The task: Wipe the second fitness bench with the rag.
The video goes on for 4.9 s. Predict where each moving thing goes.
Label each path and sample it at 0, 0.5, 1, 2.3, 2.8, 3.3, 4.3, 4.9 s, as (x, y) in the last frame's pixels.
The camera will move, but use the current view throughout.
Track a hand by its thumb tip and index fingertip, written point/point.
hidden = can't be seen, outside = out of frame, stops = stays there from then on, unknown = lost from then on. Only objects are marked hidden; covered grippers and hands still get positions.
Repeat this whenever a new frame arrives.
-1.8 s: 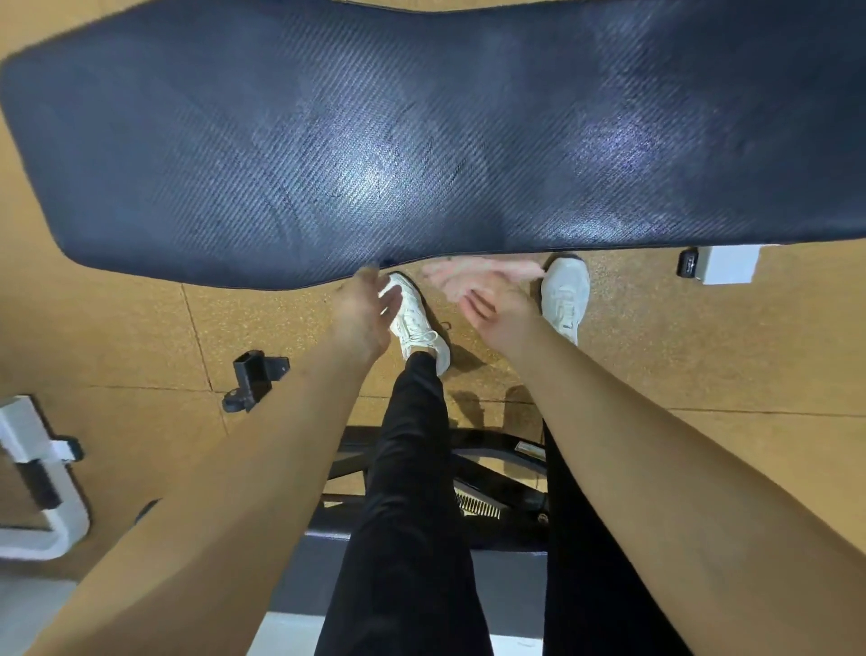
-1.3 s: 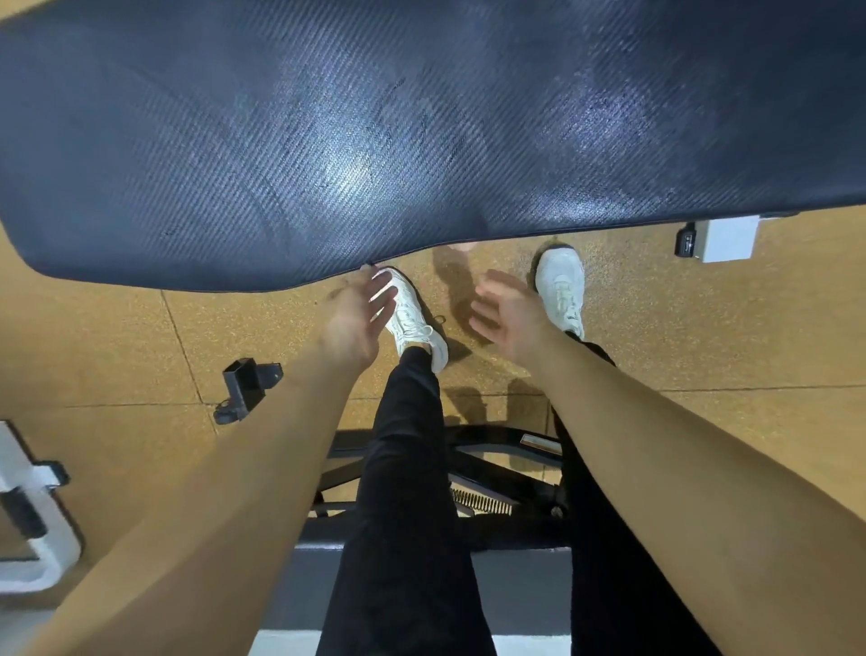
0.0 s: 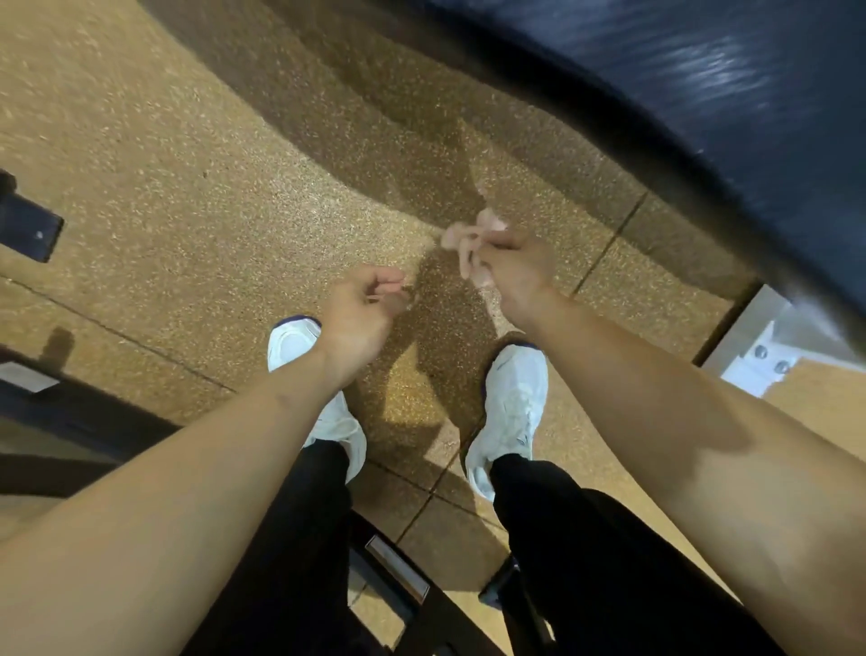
pink striped rag: (472, 243) (546, 337) (659, 162) (758, 258) outside outside outside outside
left hand: (401, 296)/(401, 279) (524, 295)/(531, 287) (669, 102)/(720, 118) (632, 142)/outside outside outside outside outside
right hand: (476, 251)/(479, 246) (569, 338)/(542, 310) (663, 192)/(610, 175) (812, 289)/(758, 295) outside outside outside outside

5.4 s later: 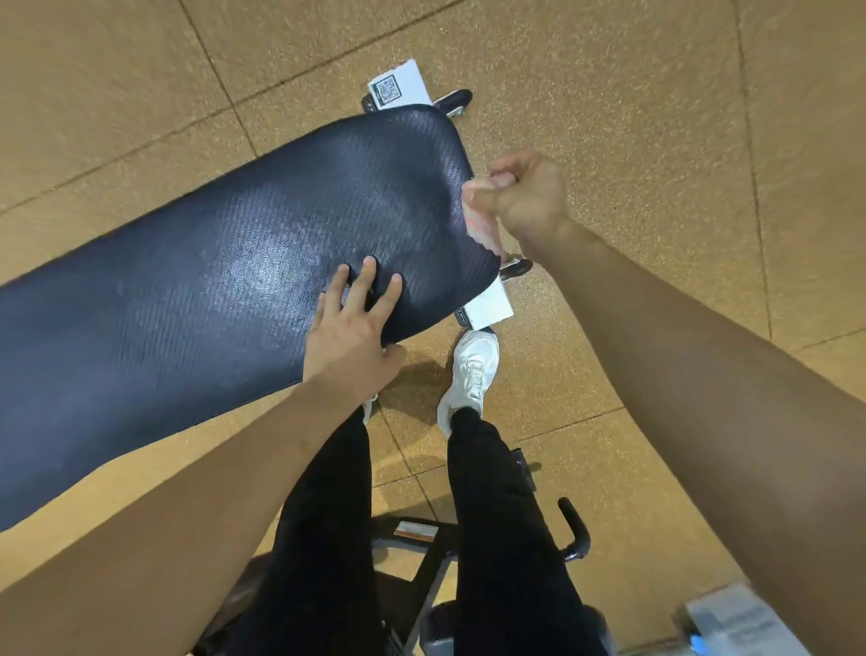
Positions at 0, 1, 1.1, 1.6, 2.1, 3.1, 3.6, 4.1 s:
pink striped rag: (482, 214) (484, 245) (477, 244) (298, 301) (367, 409) outside outside outside
left hand: (396, 339)/(393, 273) (350, 387)/(356, 348) (324, 391)/(324, 351) (283, 424)/(277, 386) (260, 450)/(273, 409) unknown
right hand: (471, 199)/(492, 176) (473, 313)/(470, 289) (465, 307)/(462, 277) (332, 370)/(298, 363) (370, 408)/(360, 412) outside outside outside

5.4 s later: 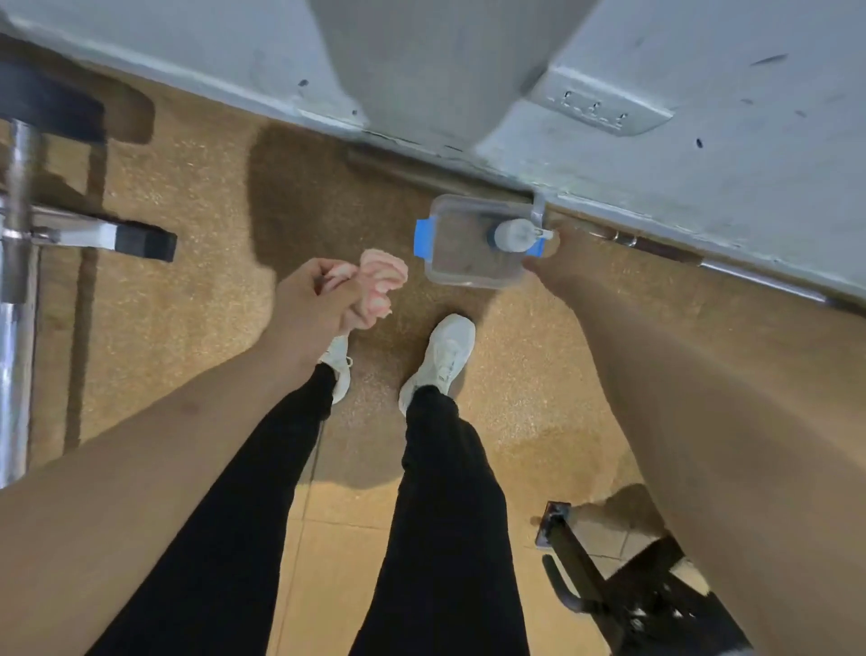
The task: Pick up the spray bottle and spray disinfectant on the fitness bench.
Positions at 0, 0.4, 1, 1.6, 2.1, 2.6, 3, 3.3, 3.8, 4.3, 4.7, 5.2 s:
pink striped rag: (369, 284) (405, 268) (442, 270) hidden hidden outside outside outside outside outside outside outside
white spray bottle with teal label: (518, 235) (510, 233) (536, 303) outside outside outside outside outside outside outside outside outside
left hand: (366, 286)/(361, 279) (402, 264)/(398, 260) (467, 260)/(460, 257) unknown
right hand: (524, 259)/(547, 235) (533, 227)/(534, 224) (680, 285)/(671, 317) unknown

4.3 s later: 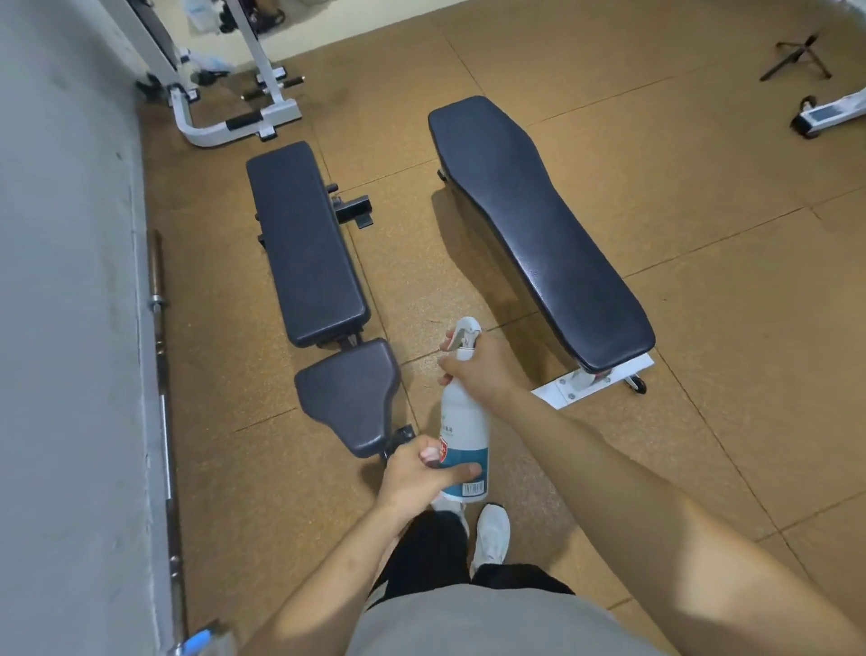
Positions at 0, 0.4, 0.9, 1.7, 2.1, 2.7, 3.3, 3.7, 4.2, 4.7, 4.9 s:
pink striped rag: (430, 453) (429, 394) (408, 346) (412, 260) (398, 228) (357, 186) (342, 120) (336, 95) (331, 76) (311, 70) (298, 65)
white spray bottle with teal label: (465, 419) (452, 353) (427, 307) (423, 221) (407, 192) (364, 154) (352, 99) (345, 75) (340, 59) (319, 44) (305, 40)
left hand: (477, 473)/(452, 458) (470, 400)/(449, 401) (443, 340)/(426, 345) (449, 250)/(431, 251) (431, 208)/(416, 225) (380, 161)/(371, 181) (365, 99)/(357, 119) (359, 74)/(349, 98) (350, 51)/(344, 83) (332, 51)/(324, 67) (314, 38)/(312, 65)
right hand: (448, 362)/(454, 351) (415, 310)/(421, 299) (396, 269)/(402, 264) (388, 191)/(397, 186) (373, 170)/(381, 163) (336, 137)/(341, 127) (325, 90)/(333, 82) (318, 64)/(328, 60) (315, 50)/(320, 46) (293, 33)/(301, 26) (279, 30)/(286, 23)

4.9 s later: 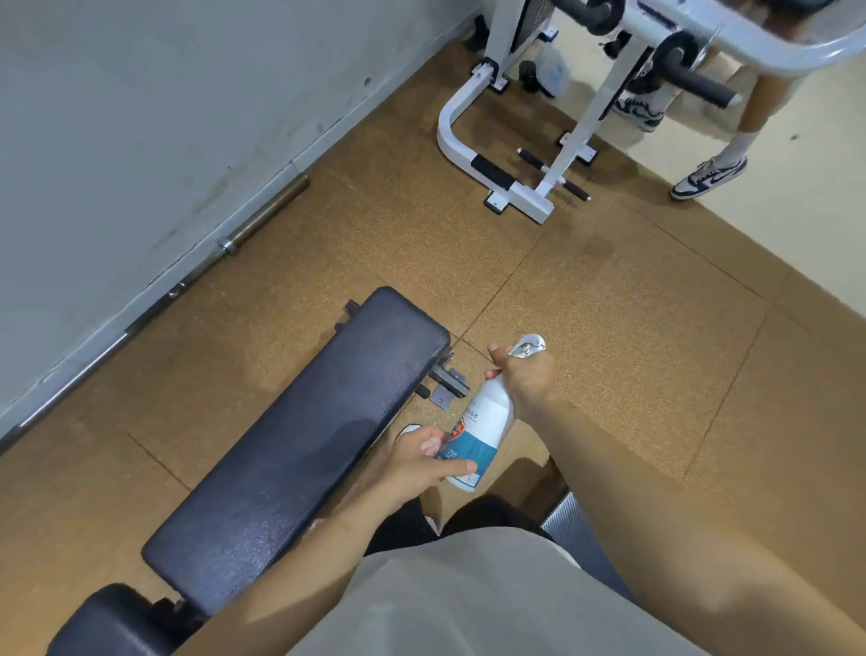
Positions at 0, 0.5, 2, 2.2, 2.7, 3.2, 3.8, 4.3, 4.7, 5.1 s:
pink striped rag: (430, 446) (437, 452) outside outside outside outside outside outside outside outside
white spray bottle with teal label: (486, 419) (477, 409) outside outside outside outside outside outside outside outside
left hand: (477, 469)/(457, 447) (483, 460)/(457, 456) outside outside outside outside outside outside outside outside
right hand: (489, 352)/(506, 356) (460, 348)/(475, 351) outside/(231, 655) outside outside outside outside outside outside outside

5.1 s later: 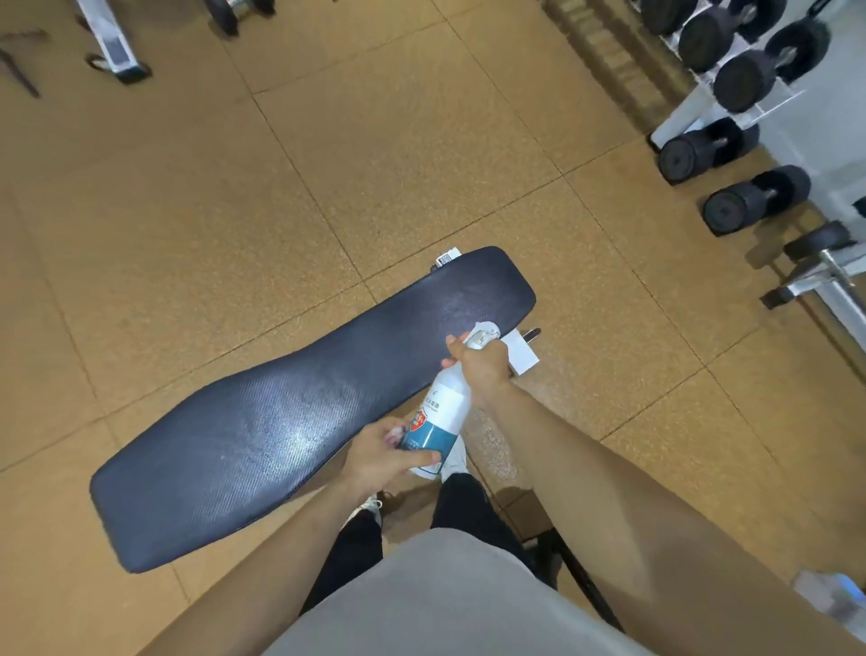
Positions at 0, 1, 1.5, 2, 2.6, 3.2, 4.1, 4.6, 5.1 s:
pink striped rag: (394, 436) (344, 483) outside outside outside outside outside outside outside
white spray bottle with teal label: (444, 406) (386, 427) (218, 585) outside outside outside outside outside outside
left hand: (439, 460)/(419, 437) (393, 485)/(368, 468) (230, 655)/(210, 633) outside outside outside outside outside outside
right hand: (448, 339)/(459, 341) (372, 367)/(383, 357) (187, 516)/(199, 502) (56, 588)/(73, 576) outside outside outside outside outside

